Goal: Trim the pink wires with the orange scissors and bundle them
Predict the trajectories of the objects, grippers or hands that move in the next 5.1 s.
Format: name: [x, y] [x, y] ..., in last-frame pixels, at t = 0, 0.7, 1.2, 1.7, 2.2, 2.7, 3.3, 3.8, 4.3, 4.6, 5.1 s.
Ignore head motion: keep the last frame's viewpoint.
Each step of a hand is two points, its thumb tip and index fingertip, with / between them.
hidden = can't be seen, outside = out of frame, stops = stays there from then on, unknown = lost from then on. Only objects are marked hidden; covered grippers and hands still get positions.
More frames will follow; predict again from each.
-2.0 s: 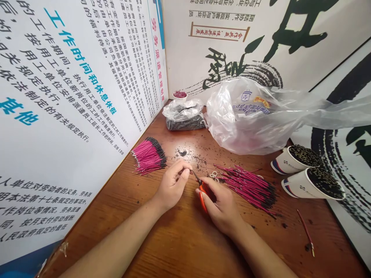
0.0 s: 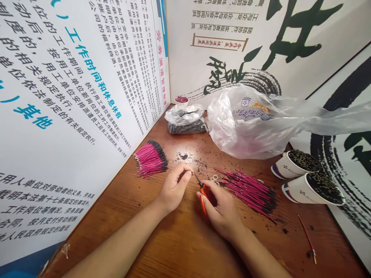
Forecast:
orange scissors: [202, 192] [202, 191] [203, 190] [202, 190] [202, 191] [202, 191] [202, 191] [202, 191] [204, 191] [205, 191] [221, 198]
pink wire with black tip: [190, 171] [190, 171] [190, 171] [190, 171] [190, 171] [190, 172] [189, 172] [189, 172] [188, 172] [182, 168] [163, 160]
left hand: [191, 172]/[193, 178] [191, 173]/[193, 177] [192, 173]/[194, 177] [191, 173]/[193, 179] [191, 173]/[193, 179] [191, 173]/[193, 178] [191, 173]/[193, 177] [191, 172]/[193, 178] [191, 173]/[193, 179] [185, 168]/[188, 171] [162, 160]/[170, 160]
right hand: [201, 194]/[198, 187] [201, 194]/[198, 187] [201, 193]/[199, 188] [202, 194]/[198, 187] [201, 194]/[198, 188] [201, 194]/[198, 188] [201, 193]/[197, 188] [201, 193]/[198, 187] [201, 193]/[199, 189] [203, 194]/[200, 187] [217, 199]/[216, 187]

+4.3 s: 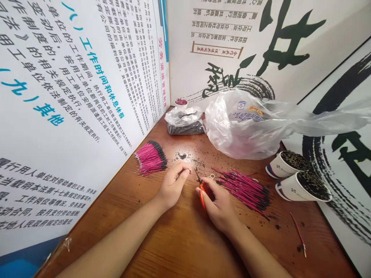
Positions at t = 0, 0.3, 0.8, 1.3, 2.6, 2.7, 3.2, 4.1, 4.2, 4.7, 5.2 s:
orange scissors: [201, 188] [203, 188] [217, 195] [230, 189] [200, 200] [197, 196] [210, 190] [200, 192] stops
pink wire with black tip: [186, 169] [181, 165] [162, 159] hidden [152, 174] stops
pink wire with black tip: hidden hidden hidden hidden [196, 189] [192, 187] [185, 176] stops
left hand: [189, 170]/[191, 176] [184, 166]/[187, 169] [162, 159]/[169, 158] [171, 168]/[177, 170] [198, 195]/[201, 200] [193, 189]/[196, 196] [189, 178]/[185, 186] [187, 176]/[192, 176] stops
right hand: [199, 190]/[197, 186] [200, 191]/[198, 184] [214, 195]/[213, 184] [232, 188]/[232, 178] [205, 199]/[197, 190] [200, 197]/[194, 188] [206, 189]/[206, 181] [198, 196]/[197, 186] [199, 195]/[197, 187] [198, 196]/[197, 188] [196, 197]/[196, 190]

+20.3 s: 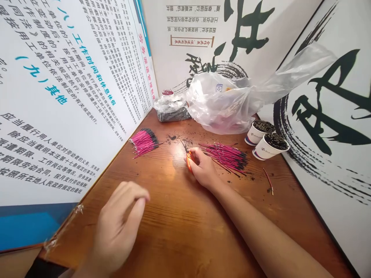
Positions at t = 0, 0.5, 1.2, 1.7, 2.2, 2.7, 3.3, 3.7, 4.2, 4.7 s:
orange scissors: [188, 157] [194, 154] [223, 155] [222, 154] [207, 154] [189, 147] [193, 144] [193, 143] [189, 147] [185, 150]
pink wire with black tip: hidden hidden hidden [207, 151] [194, 148] [184, 147] [186, 146] [185, 143] [173, 139] [177, 139]
left hand: [145, 195]/[149, 201] [180, 156]/[182, 159] [208, 155]/[207, 156] [202, 153]/[203, 155] [185, 147]/[187, 148] [177, 149]/[183, 147] [178, 149]/[184, 151] [180, 143]/[179, 143] [173, 138]/[174, 139] [175, 138]/[179, 143]
right hand: [187, 159]/[186, 155] [193, 155]/[192, 151] [221, 157]/[222, 149] [220, 157]/[221, 149] [206, 155]/[206, 148] [189, 149]/[188, 142] [193, 145]/[192, 136] [192, 145]/[192, 139] [189, 150]/[189, 141] [185, 152]/[185, 146]

